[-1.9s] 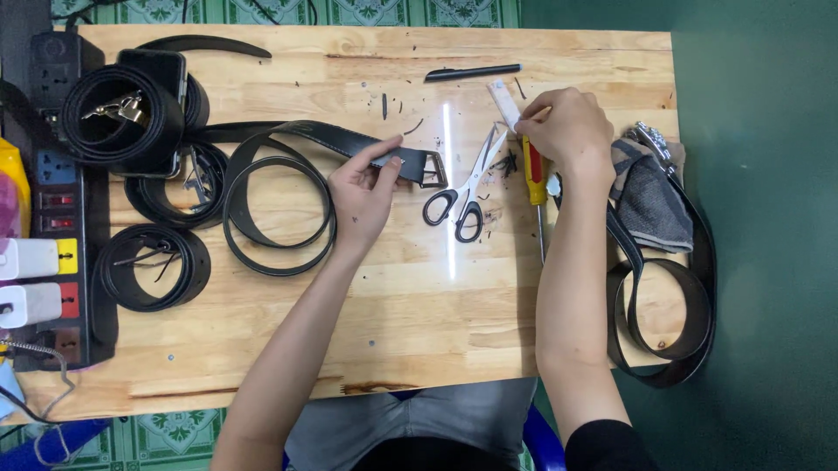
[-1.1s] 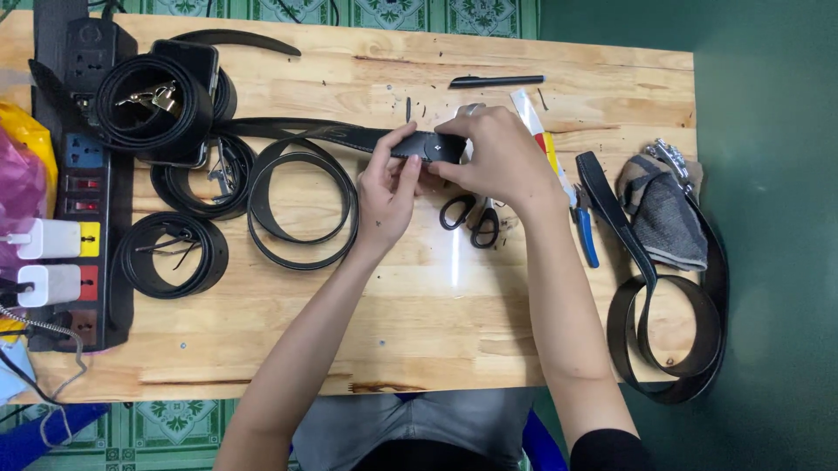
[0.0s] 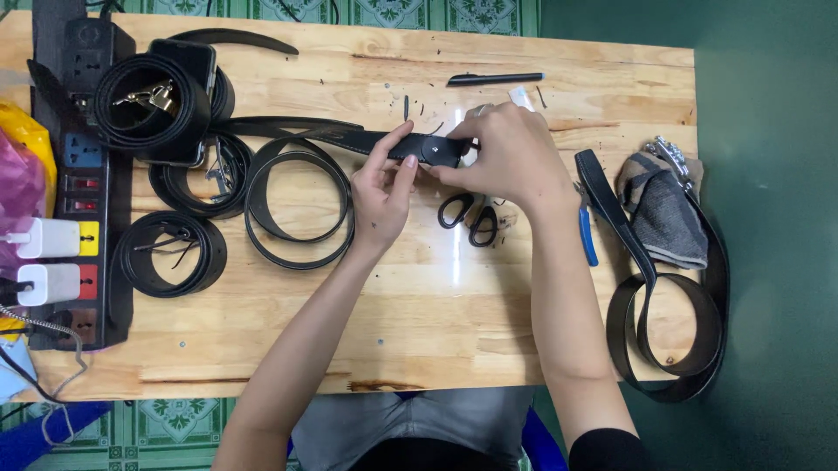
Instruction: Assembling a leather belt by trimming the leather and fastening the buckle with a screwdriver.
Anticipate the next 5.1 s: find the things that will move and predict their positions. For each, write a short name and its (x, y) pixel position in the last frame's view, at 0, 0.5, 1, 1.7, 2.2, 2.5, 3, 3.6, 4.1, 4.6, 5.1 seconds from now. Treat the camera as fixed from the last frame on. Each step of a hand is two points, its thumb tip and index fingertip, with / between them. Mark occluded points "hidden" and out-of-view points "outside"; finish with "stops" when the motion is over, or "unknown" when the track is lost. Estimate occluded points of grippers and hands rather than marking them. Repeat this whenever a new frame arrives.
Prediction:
left hand: (408, 159)/(408, 125) (408, 160)/(406, 121) (406, 161)/(408, 123) (408, 162)/(404, 120) (406, 158)/(354, 105) (408, 157)/(379, 109) (426, 170)/(398, 118) (419, 170)/(381, 105) (422, 166)/(372, 108) (425, 165)/(405, 119) (416, 164)/(405, 133)
right hand: (437, 179)/(451, 147) (437, 177)/(445, 139) (440, 179)/(451, 144) (437, 182)/(448, 149) (444, 177)/(458, 150) (442, 174)/(443, 170) (447, 186)/(445, 170) (432, 184)/(455, 165) (434, 182)/(454, 156) (449, 177)/(446, 164) (446, 183)/(458, 160)

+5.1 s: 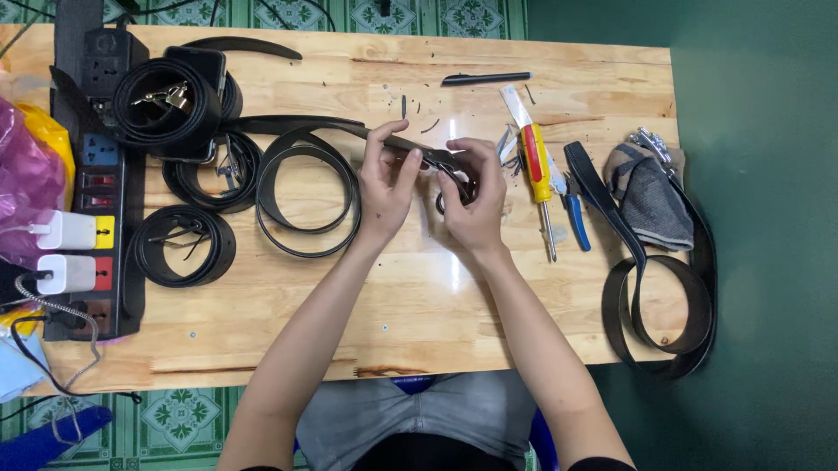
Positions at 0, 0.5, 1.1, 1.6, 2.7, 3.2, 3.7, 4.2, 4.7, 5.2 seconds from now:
left hand: (415, 151)/(404, 123) (414, 149)/(409, 120) (416, 148)/(409, 124) (418, 147)/(414, 141) (412, 147)/(408, 129) (409, 149)/(401, 127) (406, 150)/(397, 129) (408, 147)/(395, 145) (418, 162)/(383, 106) (443, 167)/(393, 113)
right hand: (443, 167)/(454, 144) (433, 169)/(450, 160) (436, 169)/(445, 162) (441, 171)/(445, 163) (443, 168)/(444, 172) (441, 171)/(441, 173) (444, 172)/(443, 168) (437, 166)/(444, 158) (445, 162)/(451, 153) (446, 162)/(445, 160)

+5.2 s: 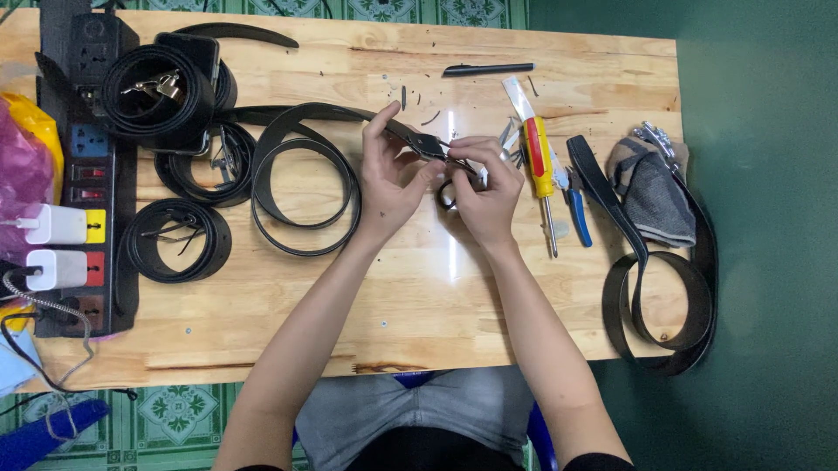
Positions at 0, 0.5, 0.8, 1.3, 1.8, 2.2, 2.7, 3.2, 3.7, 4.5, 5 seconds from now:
left hand: (445, 161)/(394, 105) (449, 167)/(394, 105) (452, 169)/(392, 105) (429, 153)/(384, 95) (412, 144)/(412, 128) (417, 141)/(411, 120) (416, 141)/(407, 117) (416, 140)/(407, 123) (409, 136)/(402, 126) (402, 133)/(397, 128) (429, 146)/(371, 90)
right hand: (449, 156)/(448, 154) (446, 157)/(447, 154) (442, 157)/(442, 156) (445, 155)/(446, 152) (449, 152)/(455, 150) (445, 151)/(453, 152) (442, 156)/(447, 157) (438, 159)/(443, 156) (445, 155)/(455, 141) (459, 149)/(468, 143) (465, 152)/(474, 139)

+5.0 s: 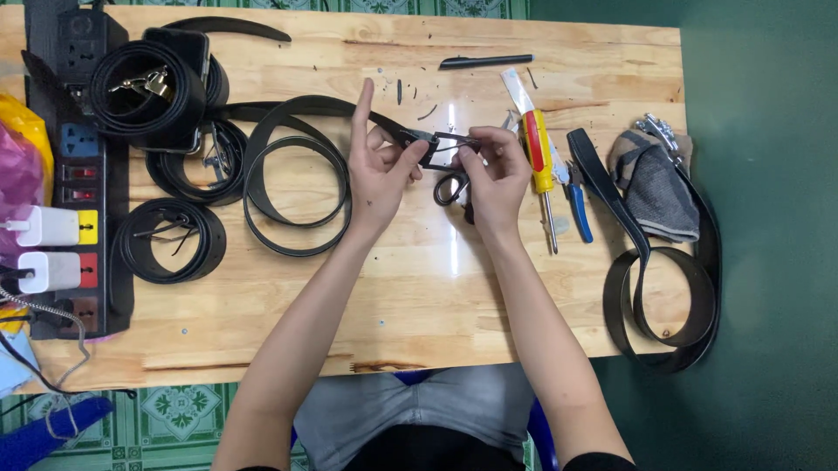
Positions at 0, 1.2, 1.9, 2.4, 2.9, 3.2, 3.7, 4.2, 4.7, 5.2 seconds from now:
left hand: (424, 142)/(364, 85) (426, 146)/(401, 109) (422, 146)/(405, 113) (421, 148)/(409, 115) (422, 152)/(415, 118) (419, 149)/(416, 121) (414, 148)/(413, 120) (412, 139)/(403, 110) stops
right hand: (462, 147)/(471, 134) (445, 164)/(458, 148) (453, 156)/(459, 139) (427, 168)/(452, 179) (426, 170)/(443, 177) (424, 169)/(427, 149) (451, 168)/(457, 165) (467, 154)/(441, 173) (452, 155)/(439, 155) (473, 143)/(444, 155)

